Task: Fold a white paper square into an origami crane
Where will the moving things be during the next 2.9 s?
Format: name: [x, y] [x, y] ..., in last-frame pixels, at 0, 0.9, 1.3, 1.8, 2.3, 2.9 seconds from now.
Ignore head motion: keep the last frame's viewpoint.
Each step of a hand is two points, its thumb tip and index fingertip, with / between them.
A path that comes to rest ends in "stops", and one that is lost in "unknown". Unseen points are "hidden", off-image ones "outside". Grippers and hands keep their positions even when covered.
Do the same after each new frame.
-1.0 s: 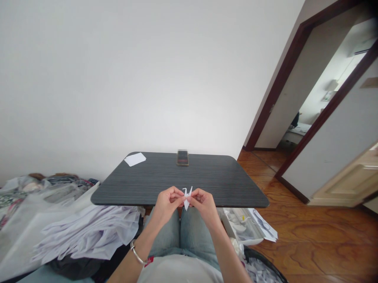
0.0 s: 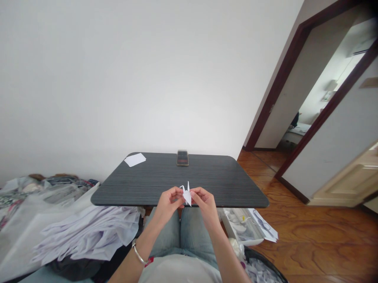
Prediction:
left hand: [188, 198]/[186, 195] [183, 192]/[180, 200] [182, 191]/[178, 200] stops
right hand: [191, 192]/[189, 193] [192, 194]/[193, 204] [195, 192]/[197, 203] [197, 192]/[199, 203] [193, 192]/[195, 200] [195, 190]/[200, 201]

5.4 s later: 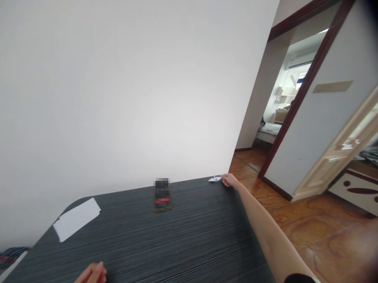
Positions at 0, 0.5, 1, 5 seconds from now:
right hand: [220, 176]/[220, 176] [224, 174]/[223, 174] [206, 237]/[205, 217] [201, 258]/[199, 238]

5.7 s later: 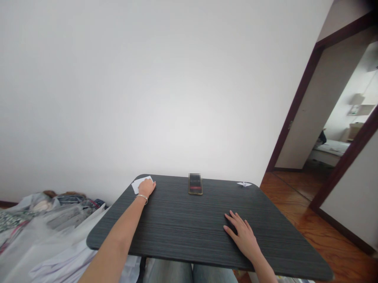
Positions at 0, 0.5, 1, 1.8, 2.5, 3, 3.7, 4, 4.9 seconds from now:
white paper square: hidden [142, 184] [152, 189] [172, 200] [204, 245] [199, 243] [203, 248] [204, 253] [206, 255]

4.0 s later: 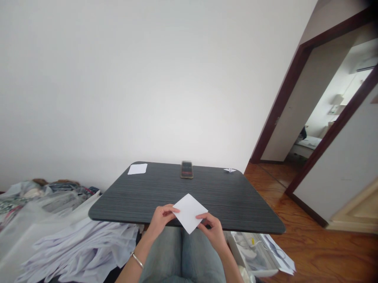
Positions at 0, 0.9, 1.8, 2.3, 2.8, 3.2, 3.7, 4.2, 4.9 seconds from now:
white paper square: [190, 213] [190, 212] [191, 213] [187, 218] [187, 221] [187, 222] [186, 218] stops
left hand: [179, 214]/[180, 213] [180, 216]/[178, 220] [179, 214]/[170, 223] [186, 228]/[185, 206] [187, 221]/[186, 226] [188, 218]/[182, 228] [183, 214]/[179, 225] [185, 215]/[180, 226] [185, 214]/[183, 224]
right hand: [197, 223]/[196, 219] [198, 226]/[199, 224] [203, 217]/[201, 225] [197, 222]/[195, 228] [197, 222]/[198, 231] [198, 223]/[199, 233] [197, 218]/[195, 220] [199, 217]/[197, 220] [202, 214]/[199, 219]

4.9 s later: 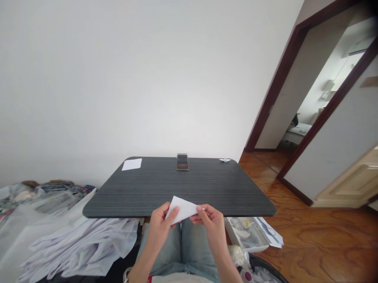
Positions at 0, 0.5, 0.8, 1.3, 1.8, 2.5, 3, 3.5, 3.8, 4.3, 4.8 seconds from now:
white paper square: [181, 210] [181, 209] [181, 209] [181, 208] [180, 207] [182, 208] [181, 207] [181, 207] [177, 205] [184, 212] [190, 207]
left hand: [180, 207]/[178, 217] [178, 207]/[176, 218] [178, 207]/[174, 218] [177, 207]/[172, 219] [176, 207]/[174, 217] [180, 208]/[179, 217] [177, 208]/[174, 218] [176, 207]/[175, 216] [173, 203]/[172, 213] [182, 210]/[177, 222] [180, 208]/[177, 200]
right hand: [197, 206]/[195, 210] [200, 204]/[197, 211] [201, 203]/[198, 211] [205, 201]/[200, 210] [208, 200]/[204, 207] [200, 204]/[198, 215] [206, 201]/[201, 207] [202, 203]/[199, 209] [207, 200]/[205, 207] [196, 207]/[195, 209] [198, 206]/[199, 213]

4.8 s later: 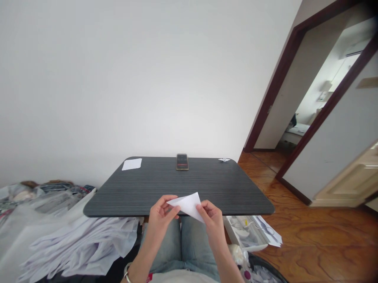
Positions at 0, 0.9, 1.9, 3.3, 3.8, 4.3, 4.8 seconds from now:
white paper square: [190, 205] [189, 209] [184, 203] [174, 196] [172, 199] [173, 200] [171, 206]
left hand: [180, 206]/[177, 199] [178, 205]/[175, 202] [171, 199]/[165, 200] [180, 202]/[168, 187] [181, 204]/[170, 189] [179, 201]/[169, 190] [173, 203]/[168, 194]
right hand: [197, 205]/[198, 211] [194, 206]/[191, 211] [190, 206]/[188, 211] [185, 212]/[182, 208] [182, 213]/[183, 211] [181, 213]/[183, 222] [189, 209]/[183, 217]

